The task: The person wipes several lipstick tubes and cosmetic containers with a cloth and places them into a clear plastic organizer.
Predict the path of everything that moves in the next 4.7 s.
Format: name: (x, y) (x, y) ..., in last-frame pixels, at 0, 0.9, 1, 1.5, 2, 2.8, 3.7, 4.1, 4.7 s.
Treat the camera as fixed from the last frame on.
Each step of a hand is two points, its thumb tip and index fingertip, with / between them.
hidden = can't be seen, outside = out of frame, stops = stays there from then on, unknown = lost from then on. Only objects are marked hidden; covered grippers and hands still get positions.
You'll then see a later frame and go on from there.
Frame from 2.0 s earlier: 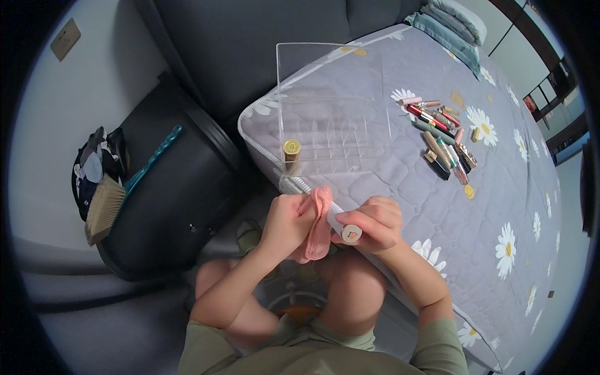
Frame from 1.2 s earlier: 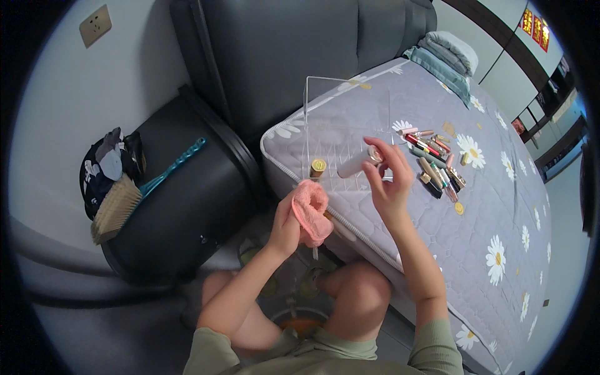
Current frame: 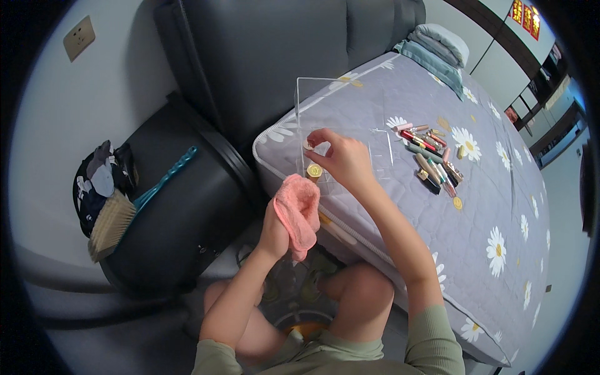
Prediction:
pink cloth: (298, 213) (371, 231) (377, 231) (390, 228) (396, 229) (334, 224) (311, 215) (321, 212) (326, 202)
black lipstick with gold end: (427, 182) (432, 181) (432, 181) (434, 181) (433, 178) (353, 214) (332, 225) (341, 206) (341, 197)
left hand: (294, 193)/(308, 187) (365, 198)/(382, 200) (374, 201)/(388, 205) (387, 198)/(399, 201) (393, 201)/(405, 204) (335, 215)/(336, 191) (293, 200)/(309, 192) (310, 186)/(332, 182) (319, 193)/(325, 176)
right hand: (313, 153)/(317, 141) (409, 177)/(409, 171) (421, 180)/(422, 175) (430, 190)/(437, 182) (426, 188)/(433, 180) (351, 222)/(361, 207) (315, 235)/(319, 218) (340, 208)/(330, 228) (330, 213)/(319, 209)

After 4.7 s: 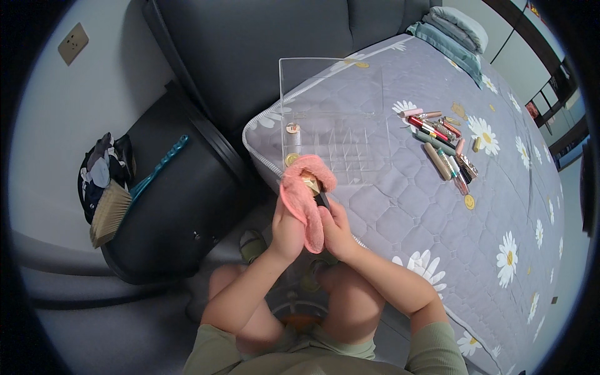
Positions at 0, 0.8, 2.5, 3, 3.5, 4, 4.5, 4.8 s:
pink cloth: (304, 197) (318, 197) (293, 203) (296, 200) (285, 218) (305, 235) (307, 236) (313, 237)
black lipstick with gold end: (316, 192) (327, 213) (283, 197) (291, 179) (295, 203) (322, 207) (329, 209) (330, 203)
left hand: (294, 187)/(305, 167) (303, 174)/(320, 170) (278, 192)/(277, 176) (291, 183)/(286, 164) (307, 201)/(296, 196) (311, 223)/(320, 201) (312, 232)/(320, 216) (313, 225)/(315, 221)
right hand: (313, 208)/(303, 202) (308, 217)/(317, 214) (298, 227)/(299, 211) (304, 216)/(303, 198) (323, 223)/(340, 220) (312, 223)/(325, 206) (319, 221)/(327, 212) (322, 210)/(323, 213)

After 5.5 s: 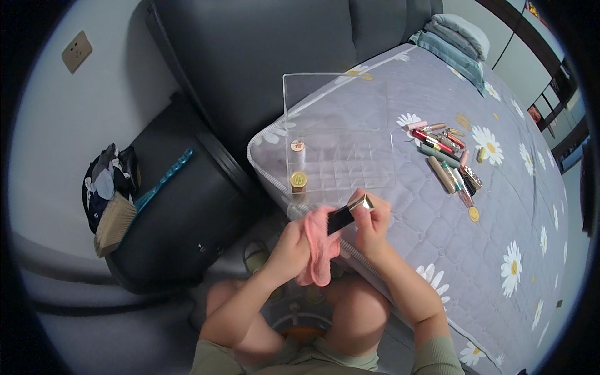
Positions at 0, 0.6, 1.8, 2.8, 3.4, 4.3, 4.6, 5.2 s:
pink cloth: (320, 246) (310, 226) (301, 231) (313, 245) (305, 244) (315, 245) (319, 242) (345, 241)
round gold lipstick: (298, 186) (298, 186) (298, 186) (298, 186) (298, 186) (344, 137) (336, 143) (333, 154)
black lipstick with gold end: (348, 214) (335, 208) (330, 204) (321, 144) (315, 155) stops
left hand: (322, 225)/(334, 214) (303, 209)/(315, 199) (291, 206)/(304, 192) (313, 212)/(324, 207) (298, 207)/(313, 203) (310, 206)/(325, 206) (309, 202)/(328, 203) (334, 200)/(353, 199)
right hand: (349, 208)/(354, 214) (335, 217)/(340, 207) (346, 206)/(348, 201) (330, 152)/(336, 134) (319, 154)/(324, 143) (352, 139)/(364, 125) (343, 142)/(352, 131) (335, 150)/(347, 143)

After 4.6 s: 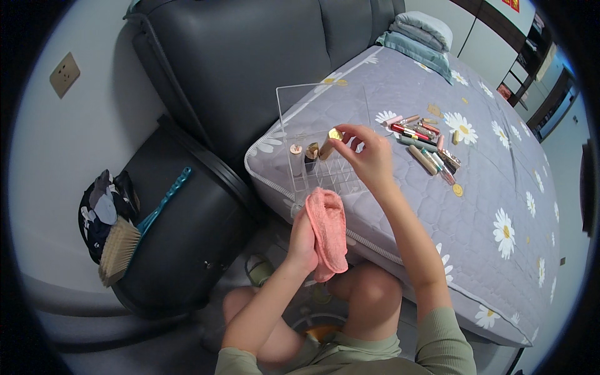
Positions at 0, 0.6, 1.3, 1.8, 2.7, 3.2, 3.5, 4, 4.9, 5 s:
pink cloth: (327, 232) (350, 227) (395, 215) (409, 213) (414, 187) (417, 190) (415, 197) (407, 207) (345, 202) (350, 198)
teal and gold glitter lipstick: (432, 160) (432, 160) (432, 160) (428, 157) (429, 179) (427, 201) (434, 204) (418, 220) (359, 211) (362, 209)
left hand: (313, 198)/(329, 197) (334, 193)/(350, 190) (395, 178)/(408, 182) (411, 178)/(423, 181) (414, 164)/(423, 158) (403, 166)/(424, 166) (401, 175)/(418, 171) (400, 204)/(402, 183) (327, 187)/(351, 179) (336, 185)/(355, 177)
right hand: (335, 142)/(341, 131) (328, 150)/(337, 144) (427, 167)/(427, 164) (431, 170)/(437, 163) (423, 187)/(431, 178) (412, 205)/(425, 196) (424, 211)/(434, 198) (399, 224)/(408, 203) (348, 223)/(346, 204) (351, 224)/(349, 205)

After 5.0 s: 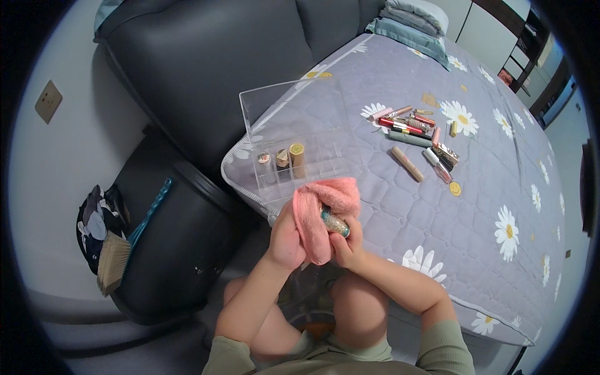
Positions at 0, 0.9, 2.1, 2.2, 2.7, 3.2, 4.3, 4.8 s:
pink cloth: (319, 212) (319, 209) (343, 218) (342, 216) (333, 220) (321, 209) (336, 231) (313, 231)
teal and gold glitter lipstick: (335, 222) (303, 177) (361, 175) (362, 175) (350, 184) (332, 191) (362, 176) (338, 166)
left hand: (301, 199)/(326, 187) (308, 190)/(299, 172) (348, 196)/(348, 175) (349, 195)/(348, 173) (330, 184)/(341, 184) (303, 181)/(310, 168) (326, 201)/(335, 208) (306, 195)/(318, 199)
right hand: (328, 235)/(326, 214) (323, 233)/(323, 211) (359, 181)/(360, 163) (360, 180)/(363, 162) (352, 187)/(356, 167) (347, 208)/(350, 193) (364, 196)/(378, 187) (348, 178)/(357, 160)

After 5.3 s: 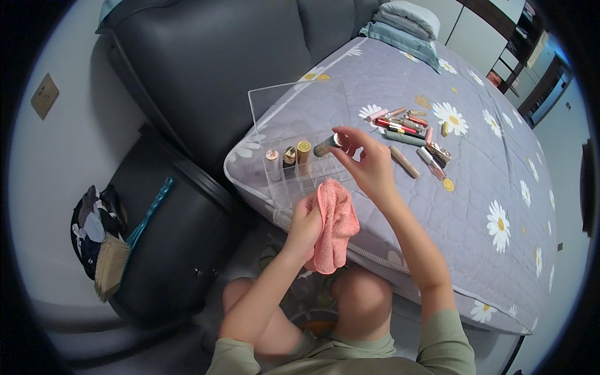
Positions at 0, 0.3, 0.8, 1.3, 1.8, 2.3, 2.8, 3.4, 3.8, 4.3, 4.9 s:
pink cloth: (334, 225) (331, 224) (336, 223) (355, 222) (383, 216) (390, 216) (394, 218) (366, 217) (353, 213) (319, 215) (320, 230)
teal and gold glitter lipstick: (328, 144) (320, 147) (317, 154) stops
black lipstick with gold swirl pattern: (436, 157) (436, 157) (436, 157) (436, 157) (436, 157) (436, 157) (431, 160) (422, 155) (385, 188) (339, 223) (338, 234)
left hand: (328, 192)/(339, 196) (324, 190)/(336, 193) (330, 189)/(338, 188) (355, 185)/(364, 188) (390, 182)/(395, 185) (397, 184)/(399, 186) (401, 188)/(402, 190) (362, 183)/(373, 185) (367, 182)/(376, 191) (313, 208)/(315, 189) (301, 210)/(327, 200)
right hand: (336, 153)/(340, 133) (323, 149)/(324, 130) (322, 158)/(321, 131) (372, 164)/(369, 153) (415, 174)/(413, 168) (441, 166)/(444, 158) (432, 171)/(433, 166) (429, 167)/(428, 157) (400, 196)/(395, 183) (338, 227)/(340, 213) (329, 247)/(328, 229)

